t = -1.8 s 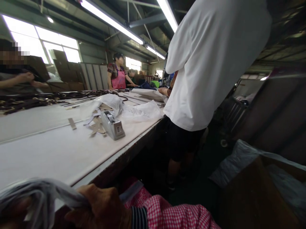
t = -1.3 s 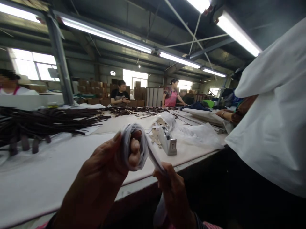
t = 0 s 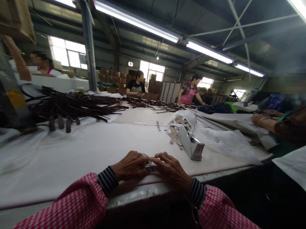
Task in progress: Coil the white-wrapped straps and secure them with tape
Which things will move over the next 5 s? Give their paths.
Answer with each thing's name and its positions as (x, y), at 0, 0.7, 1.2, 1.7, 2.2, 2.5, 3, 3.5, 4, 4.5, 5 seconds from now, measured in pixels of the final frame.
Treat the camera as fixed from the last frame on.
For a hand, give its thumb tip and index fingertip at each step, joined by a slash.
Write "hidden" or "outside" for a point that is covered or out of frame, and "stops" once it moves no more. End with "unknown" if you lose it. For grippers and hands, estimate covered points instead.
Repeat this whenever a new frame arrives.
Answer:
white-wrapped strap with metal clasp: (149, 163) (148, 164) (148, 163) (145, 164) (148, 154) (148, 155) (149, 152) (147, 153) (139, 148) stops
small cardboard strip: hidden hidden hidden hidden hidden hidden hidden hidden (172, 132) (147, 155) (145, 159)
left hand: (148, 169)/(145, 167) (150, 170)/(147, 167) (145, 172)/(144, 166) (140, 173)/(145, 166) (146, 164)/(149, 160) (145, 163)/(145, 161) (147, 158)/(149, 156) (146, 158)/(145, 159) (141, 141)/(140, 148) (139, 142)/(143, 146) (139, 142)/(144, 145)
right hand: (155, 169)/(150, 160) (151, 172)/(146, 162) (161, 163)/(154, 157) (157, 158)/(147, 159) (151, 164)/(147, 157) (155, 157)/(152, 156) (151, 159)/(151, 155) (165, 146)/(164, 139) (174, 135)/(172, 138) (160, 167)/(155, 171) (158, 172)/(151, 177)

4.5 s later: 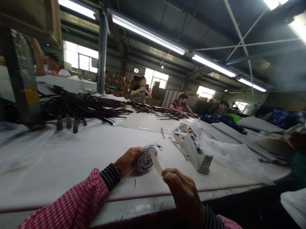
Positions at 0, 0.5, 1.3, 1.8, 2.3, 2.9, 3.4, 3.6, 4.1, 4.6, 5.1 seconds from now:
left hand: (148, 149)/(151, 154) (147, 149)/(151, 153) (150, 151)/(147, 155) (149, 162)/(148, 163) (148, 166)/(150, 165) (147, 165)/(147, 160) (150, 166)/(148, 161) (150, 166)/(150, 161) (152, 166)/(152, 163) (151, 166)/(153, 163) (151, 164)/(151, 165)
right hand: (170, 179)/(165, 183) (168, 184)/(161, 189) (158, 166)/(151, 168) (155, 164)/(151, 167) (150, 163)/(150, 167) (150, 162)/(151, 165) (151, 164)/(150, 163) (150, 164)/(147, 163) (150, 164)/(147, 163) (150, 163)/(147, 163) (153, 163)/(148, 165)

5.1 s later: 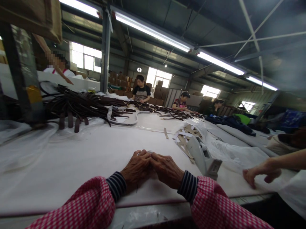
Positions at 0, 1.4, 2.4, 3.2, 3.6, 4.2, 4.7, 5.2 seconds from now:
white-wrapped strap with metal clasp: (151, 155) (154, 159) (154, 162) (154, 161) (154, 161) (154, 164) (153, 160) (153, 160)
right hand: (156, 166)/(151, 167) (155, 172)/(151, 174) (160, 178)/(152, 174) (158, 182)/(151, 170) (158, 177)/(152, 172) (164, 173)/(159, 163) (155, 167)/(155, 162) (153, 170)/(154, 164)

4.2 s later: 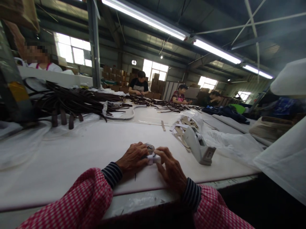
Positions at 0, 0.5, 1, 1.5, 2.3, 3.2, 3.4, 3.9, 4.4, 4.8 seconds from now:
white-wrapped strap with metal clasp: (151, 155) (150, 151) (150, 151) (151, 153) (148, 146) stops
piece of clear tape: hidden hidden hidden hidden hidden (213, 148) (213, 149) (213, 150) (214, 156) (174, 159)
left hand: (152, 161)/(148, 159) (153, 161)/(149, 158) (152, 160)/(152, 157) (151, 160)/(148, 159) (148, 145)/(144, 153) (145, 147)/(142, 153) (147, 147)/(143, 154) (149, 147)/(146, 153) stops
right hand: (161, 162)/(155, 153) (152, 157)/(151, 153) (150, 160)/(151, 155) (159, 164)/(156, 155) (210, 144)/(211, 147) (216, 149)/(216, 153) (214, 151)/(216, 156) (212, 150)/(215, 156) (211, 151)/(213, 158) (174, 158)/(176, 164)

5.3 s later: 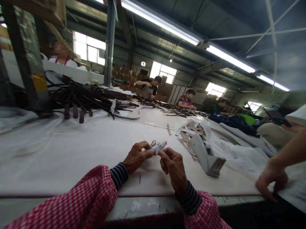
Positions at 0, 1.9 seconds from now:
white-wrapped strap with metal clasp: (157, 148) (149, 144)
left hand: (156, 150)/(152, 154) (150, 141)/(150, 145)
right hand: (159, 150)/(161, 158) (153, 140)/(151, 147)

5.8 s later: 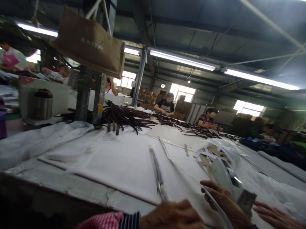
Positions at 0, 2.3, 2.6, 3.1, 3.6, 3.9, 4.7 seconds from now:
white-wrapped strap with metal clasp: (177, 172) outside outside outside outside outside outside

